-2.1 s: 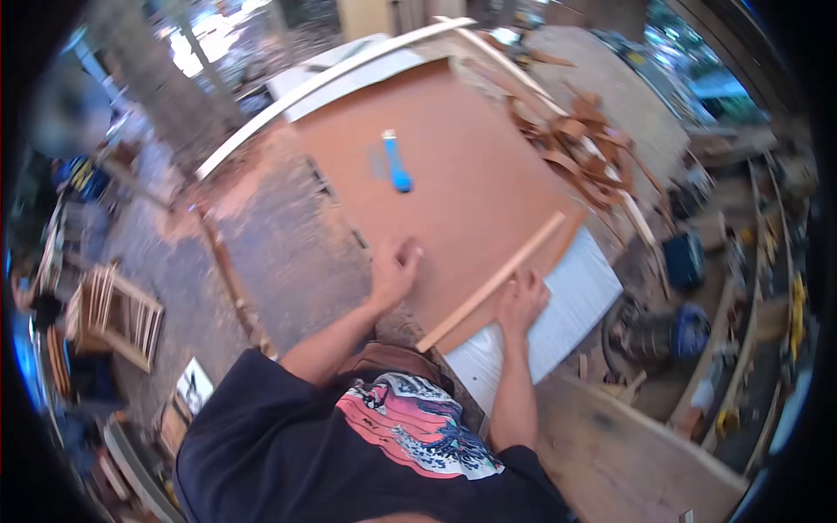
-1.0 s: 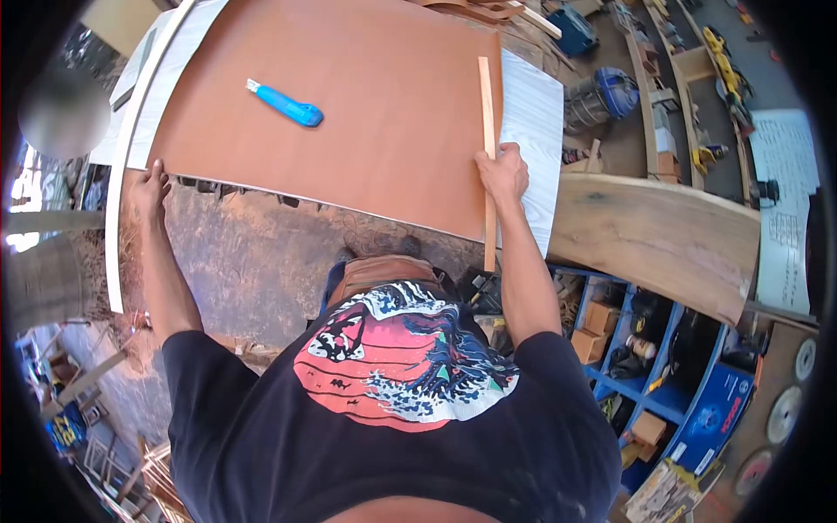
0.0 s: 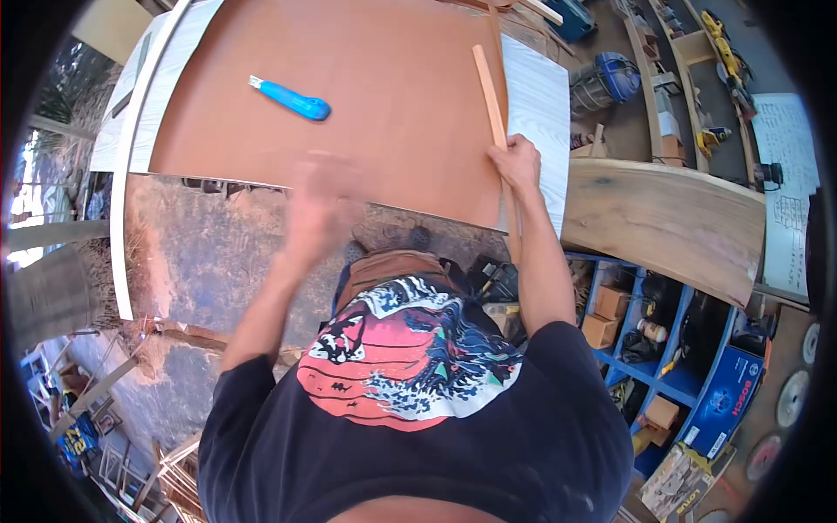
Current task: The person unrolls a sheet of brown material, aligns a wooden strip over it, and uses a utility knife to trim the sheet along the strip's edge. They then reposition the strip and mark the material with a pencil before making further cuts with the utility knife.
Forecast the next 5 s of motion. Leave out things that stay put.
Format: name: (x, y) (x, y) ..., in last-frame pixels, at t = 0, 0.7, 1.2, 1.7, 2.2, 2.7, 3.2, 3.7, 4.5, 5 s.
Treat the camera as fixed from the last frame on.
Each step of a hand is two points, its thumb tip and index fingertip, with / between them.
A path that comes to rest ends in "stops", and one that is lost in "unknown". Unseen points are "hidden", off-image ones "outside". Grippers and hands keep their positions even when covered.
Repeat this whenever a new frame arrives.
brown leather-like sheet: (337, 94) (252, 106) stops
short wooden strip: (502, 149) (494, 148) (466, 139) (377, 101) (373, 106) (365, 97) (370, 97) (364, 112) (366, 142) (365, 155)
left hand: (353, 203)/(354, 177) (439, 221)/(447, 210) (462, 219)/(451, 183) (373, 203)/(355, 168) (365, 210)/(326, 177) (355, 206)/(299, 202) (345, 218)/(333, 226) (352, 215)/(335, 220) (345, 262)/(341, 265) (344, 279)/(338, 283)
right hand: (494, 151)/(504, 148) (485, 151)/(497, 151) (463, 129)/(480, 112) (367, 109)/(387, 88) (385, 111)/(370, 102) (375, 89)/(360, 78) (375, 94)/(366, 86) (373, 105)/(361, 99) (375, 138)/(364, 135) (379, 128)/(369, 128)

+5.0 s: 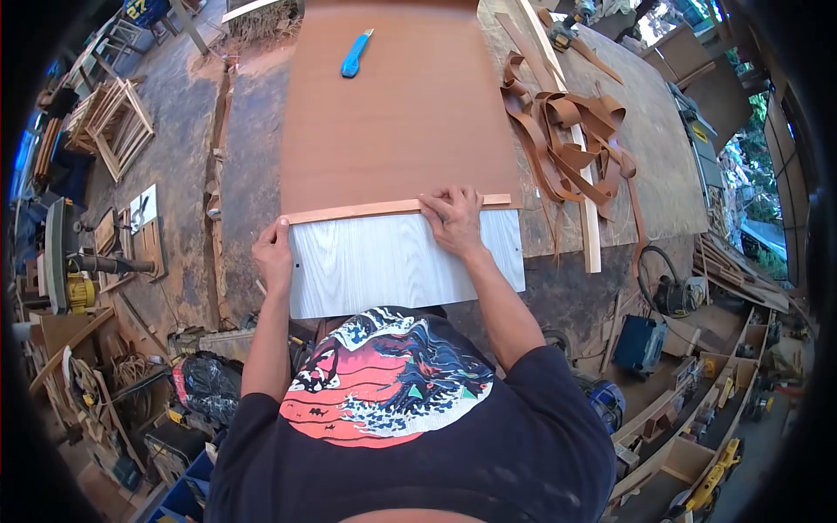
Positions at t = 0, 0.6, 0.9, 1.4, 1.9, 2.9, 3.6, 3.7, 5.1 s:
short wooden strip: (398, 207) (403, 207) (397, 208) (396, 206) (394, 206) (393, 207) (390, 205) (392, 205) (321, 201)
left hand: (283, 221)/(282, 219) (299, 234)/(290, 217) (301, 235)/(293, 217) (301, 235)/(294, 221) (303, 238)/(293, 221) (307, 237)/(297, 222) (338, 221)/(327, 200) (388, 214)/(390, 195) (416, 198)/(407, 194)
right hand: (427, 210)/(423, 201) (438, 211)/(436, 199) (439, 211)/(436, 199) (444, 209)/(440, 197) (443, 208)/(442, 198) (454, 208)/(451, 196) (446, 211)/(443, 199) (437, 211)/(433, 201) (328, 210)/(330, 189)

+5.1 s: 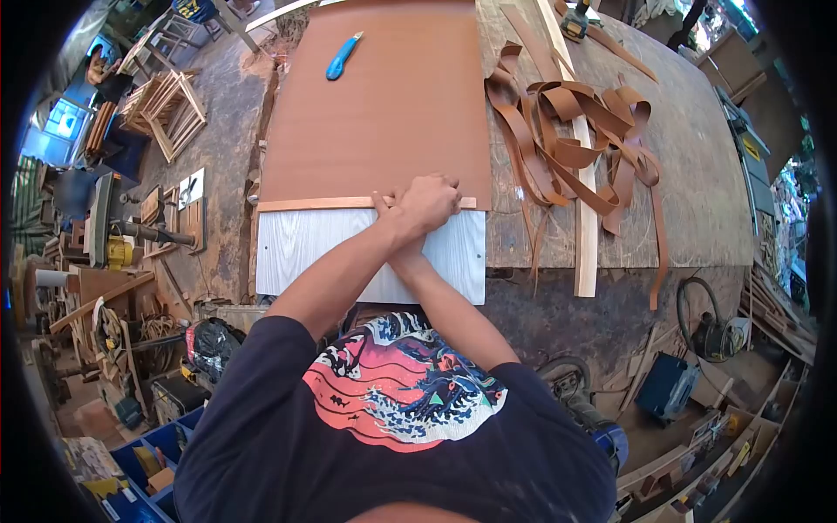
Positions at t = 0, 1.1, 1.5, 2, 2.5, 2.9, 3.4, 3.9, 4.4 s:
short wooden strip: (366, 203) (342, 202) (350, 203) (359, 202) (365, 202) (362, 202) (371, 203) (376, 204) (379, 204)
pale wooden pencil: hidden hidden hidden hidden hidden (676, 480) (520, 246) (501, 236) (507, 233)
left hand: (454, 209)/(447, 205) (260, 212)/(261, 205) (264, 212)/(259, 201) (445, 214)/(443, 211) (443, 219)/(449, 208) (446, 217)/(451, 206) (453, 211)/(452, 207) stops
right hand: (372, 212)/(376, 193) (379, 211)/(366, 195) (384, 218)/(372, 198) (366, 222)/(373, 191) (592, 320)/(598, 287) unknown

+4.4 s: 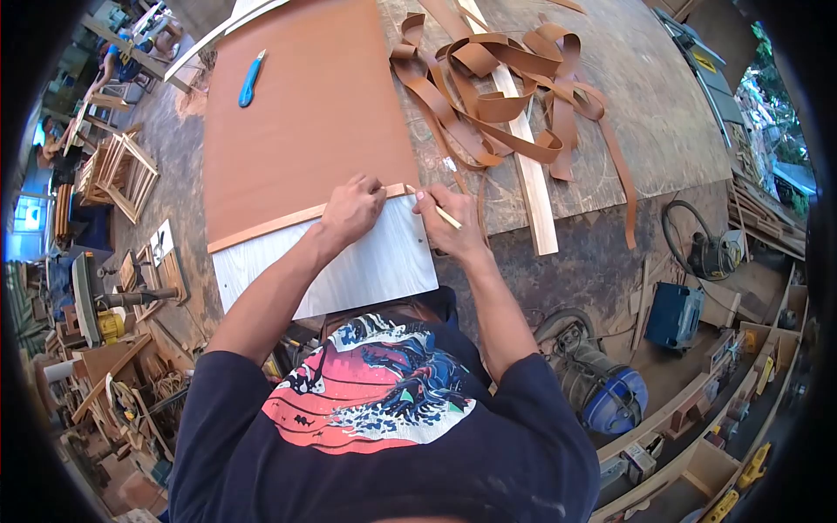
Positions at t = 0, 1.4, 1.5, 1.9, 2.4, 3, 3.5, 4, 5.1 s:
brown leather-like sheet: (307, 111) (307, 111) (307, 111) (307, 111) (307, 111) (306, 97) (309, 89) (322, 108) (311, 73)
short wooden strip: (305, 214) (306, 214) (306, 213) (306, 214) (201, 283) (131, 341) (115, 333) (140, 137) (269, 31)
pale wooden pencil: (434, 208) (434, 199) (434, 201) (434, 199) (494, 261) (251, 210) (250, 207) (253, 214) (224, 47)
left hand: (380, 200)/(378, 198) (382, 198)/(378, 197) (381, 198)/(378, 197) (381, 198)/(377, 198) (315, 196)/(313, 179) (111, 305)/(104, 299) (105, 294)/(103, 291) (158, 93)/(157, 92) (305, 4)/outside
right hand: (423, 193)/(423, 202) (418, 189)/(420, 192) (417, 191)/(418, 193) (419, 186)/(422, 195) (496, 236)/(471, 242) (238, 212)/(259, 210) (237, 209)/(255, 214) (245, 213)/(259, 204) (224, 45)/(232, 42)

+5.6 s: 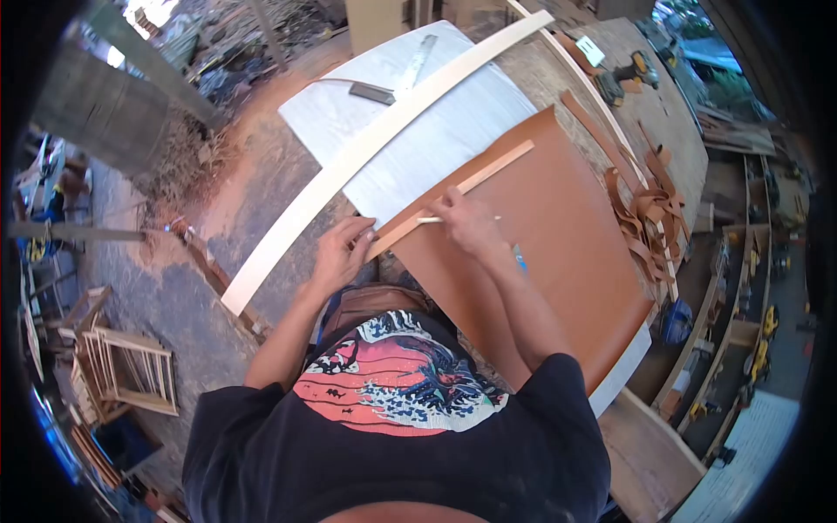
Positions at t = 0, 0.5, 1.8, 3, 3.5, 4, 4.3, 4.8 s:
short wooden strip: (454, 195) (453, 180) (458, 174) (447, 178) (461, 169) (486, 158) (479, 164) (495, 154)
pale wooden pencil: (458, 218) (477, 190) (479, 187) (476, 182) (481, 183) (493, 186) (477, 200) (586, 134)
left hand: (369, 234)/(372, 224) (380, 257)/(376, 240) (377, 240)/(377, 233) (374, 237)/(372, 231) (381, 228)/(381, 219) (520, 145)/(518, 142) (507, 146)/(507, 143) (509, 151)/(525, 140)
right hand: (445, 220)/(428, 207) (460, 188)/(446, 181) (468, 188)/(455, 179) (466, 182)/(449, 177) (468, 184)/(455, 179) (465, 183)/(461, 178) (465, 193)/(464, 188) (600, 122)/(572, 124)

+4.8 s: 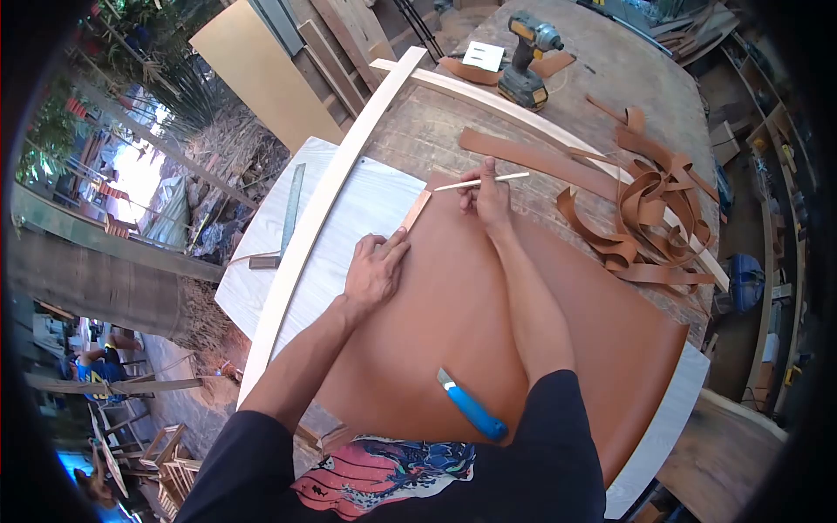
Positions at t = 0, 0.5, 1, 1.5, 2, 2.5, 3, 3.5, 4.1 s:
brown leather-like sheet: (490, 320) (490, 320) (490, 320) (490, 320) (490, 320) (490, 320) (490, 320) (490, 320) (503, 332)
short wooden strip: (375, 277) (377, 270) (378, 268) (379, 268) (379, 268) (379, 268) (376, 272) (373, 276) (315, 270)
pale wooden pencil: (483, 182) (462, 179) (470, 177) (472, 175) (473, 174) (478, 174) (476, 174) (496, 169) (625, 453)
right hand: (489, 156)/(462, 179) (451, 160)/(450, 183) (456, 158)/(455, 183) (459, 156)/(459, 181) (463, 155)/(461, 182) (467, 154)/(463, 181) (463, 156)/(462, 179) (483, 147)/(476, 172) (623, 449)/(618, 448)

